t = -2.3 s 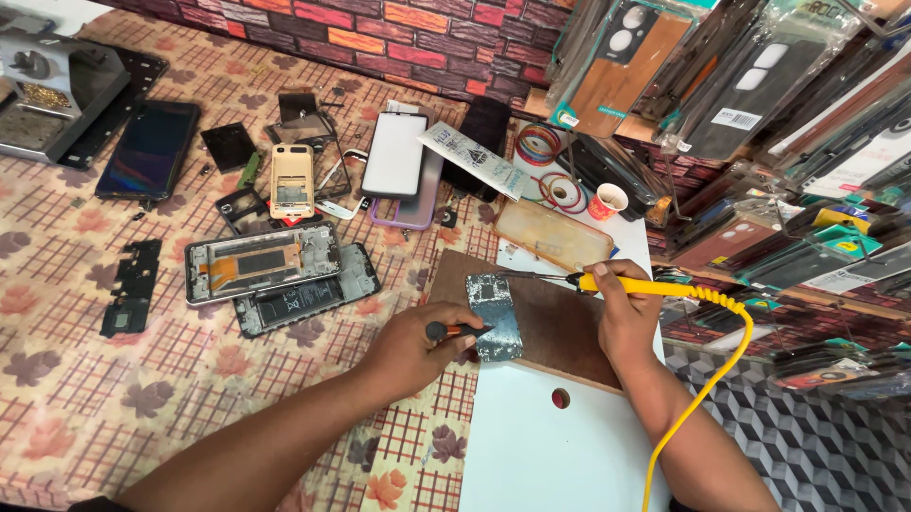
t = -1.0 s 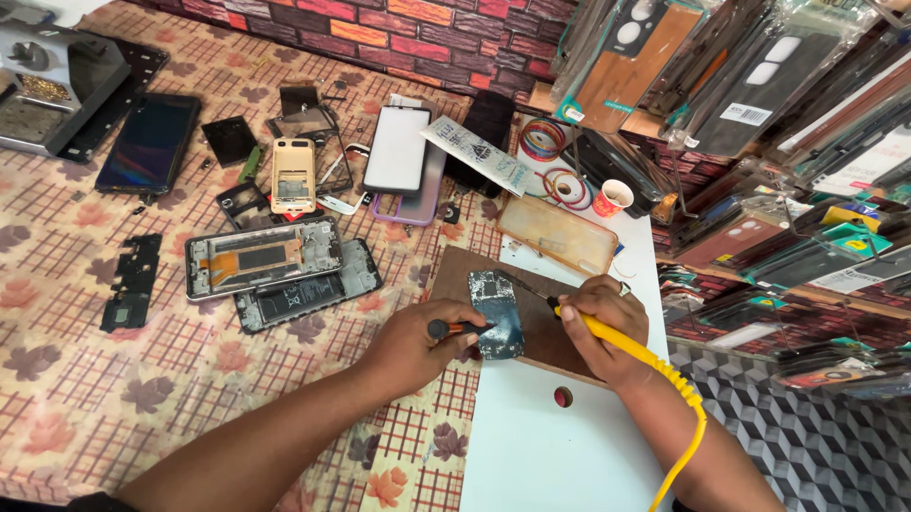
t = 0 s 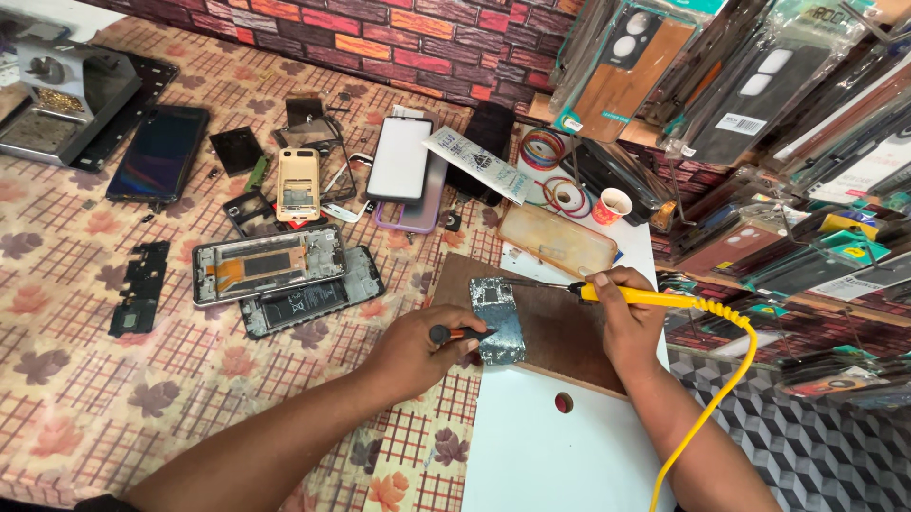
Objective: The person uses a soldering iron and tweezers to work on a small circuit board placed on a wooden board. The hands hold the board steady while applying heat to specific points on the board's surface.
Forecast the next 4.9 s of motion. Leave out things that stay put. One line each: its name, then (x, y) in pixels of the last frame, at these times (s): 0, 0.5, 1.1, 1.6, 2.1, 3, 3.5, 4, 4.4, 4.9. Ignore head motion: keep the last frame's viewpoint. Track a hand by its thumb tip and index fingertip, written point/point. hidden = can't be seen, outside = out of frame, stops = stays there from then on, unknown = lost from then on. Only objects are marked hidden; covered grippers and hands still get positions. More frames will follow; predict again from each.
yellow soldering iron: (605, 293) (603, 298) (593, 320) (556, 363) (614, 284) (602, 288) (597, 299) (588, 314) (608, 288) (605, 289)
right hand: (600, 279)/(594, 284) (599, 286)/(595, 291) (577, 302)/(584, 312) (536, 338)/(542, 339) (615, 266)/(606, 277) (598, 274)/(590, 278) (590, 284)/(586, 288) (572, 299)/(577, 303) (607, 275)/(598, 279) (602, 274)/(594, 280)

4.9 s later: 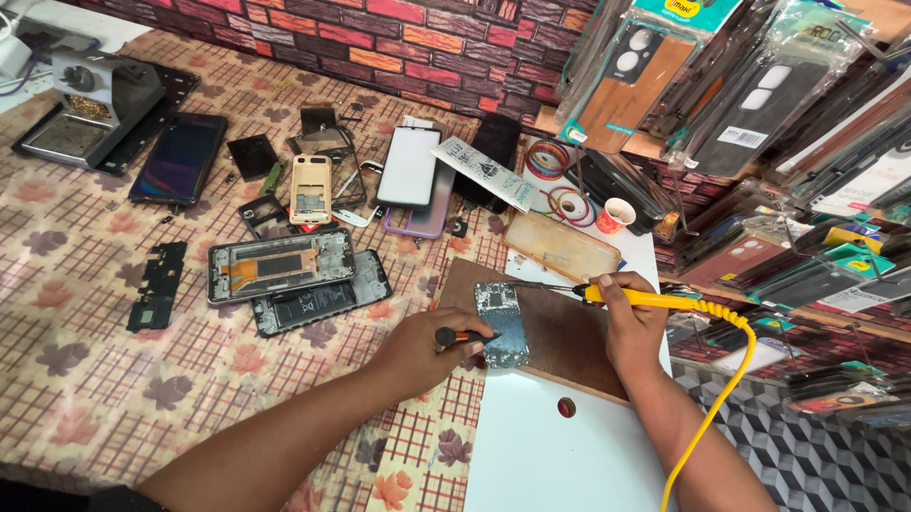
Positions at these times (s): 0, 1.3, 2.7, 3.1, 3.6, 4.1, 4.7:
yellow soldering iron: (609, 294) (594, 319) (614, 301) (592, 337) (615, 302) (607, 303) (590, 334)
right hand: (606, 280)/(598, 286) (580, 304)/(580, 310) (613, 287)/(607, 294) (583, 321)/(587, 327) (614, 288)/(608, 292) (603, 290)/(596, 292) (578, 318)/(585, 327)

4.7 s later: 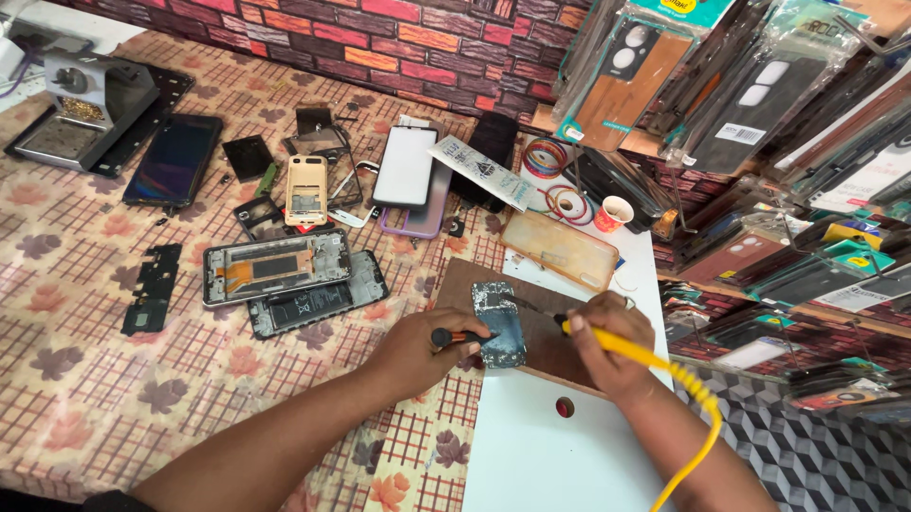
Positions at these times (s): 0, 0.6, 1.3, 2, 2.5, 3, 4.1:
yellow soldering iron: (588, 333) (611, 296) (592, 328) (614, 295) stops
right hand: (576, 316)/(583, 325) (609, 283)/(603, 286) (580, 312)/(587, 324) (613, 283)/(606, 286) (606, 284)/(601, 288) stops

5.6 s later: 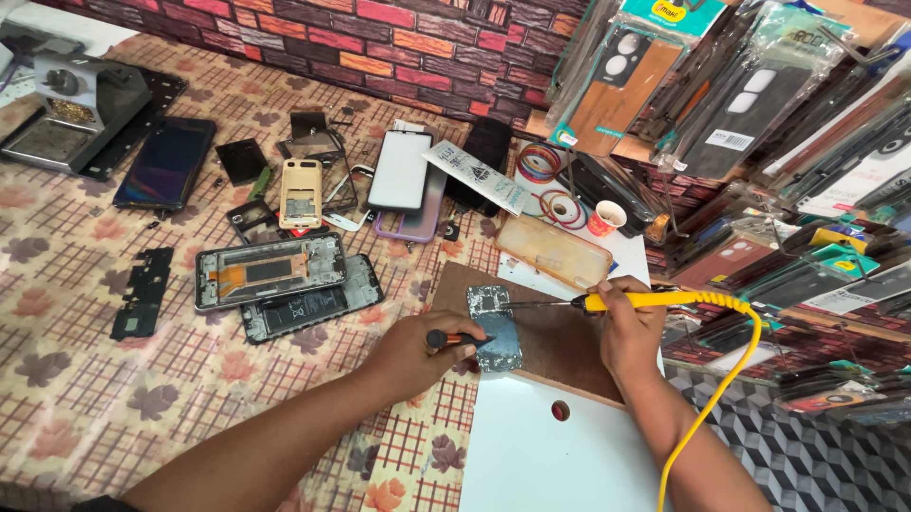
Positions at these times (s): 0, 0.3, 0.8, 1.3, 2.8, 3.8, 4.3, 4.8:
yellow soldering iron: (608, 302) (605, 302) (589, 334) (612, 300) (608, 302) (600, 325) (620, 300) (617, 304)
right hand: (607, 288)/(600, 292) (604, 287)/(598, 291) (581, 321)/(585, 333) (608, 286)/(601, 290) (605, 289)/(600, 295) (590, 311)/(593, 321) (621, 286)/(620, 290) (617, 291)/(612, 295)

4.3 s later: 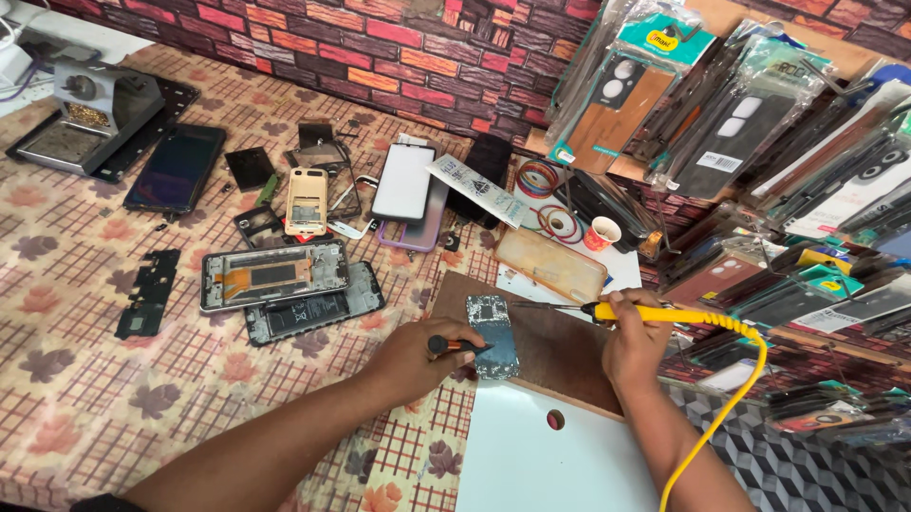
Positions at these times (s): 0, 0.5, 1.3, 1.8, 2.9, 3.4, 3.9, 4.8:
yellow soldering iron: (616, 311) (614, 315) (598, 334) (612, 313) (602, 323) (599, 323) (608, 313) (606, 311)
right hand: (618, 298)/(617, 302) (614, 302)/(609, 306) (592, 319)/(590, 328) (613, 303)/(609, 305) (600, 309)/(597, 318) (597, 310)/(593, 317) (611, 300)/(602, 303) (608, 299)/(602, 301)

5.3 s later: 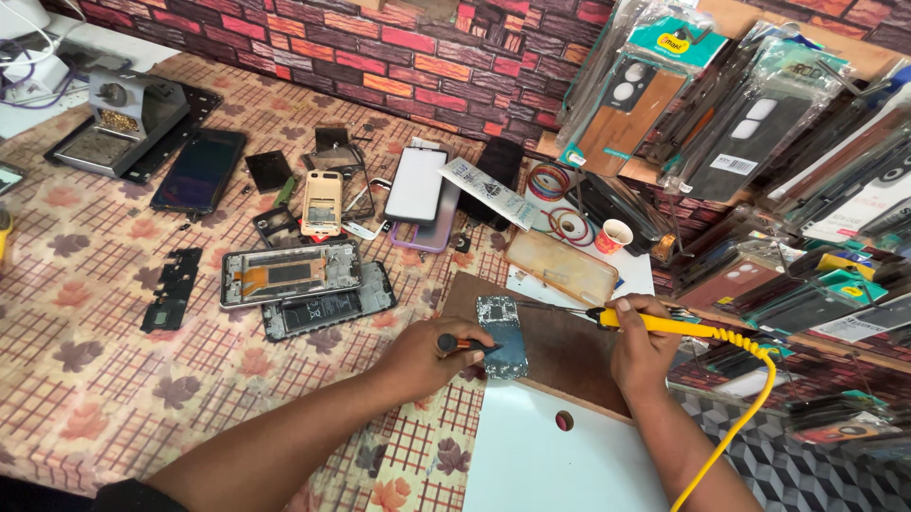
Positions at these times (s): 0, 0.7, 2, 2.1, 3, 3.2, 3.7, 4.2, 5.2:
yellow soldering iron: (621, 320) (609, 325) (600, 337) (594, 345) (606, 328) (606, 328) (594, 344) (613, 321) (604, 328)
right hand: (624, 306)/(619, 307) (608, 312)/(602, 317) (594, 323)/(591, 327) (586, 331)/(591, 340) (604, 314)/(599, 320) (602, 314)/(598, 319) (589, 332)/(590, 339) (613, 307)/(609, 309) (602, 314)/(596, 319)

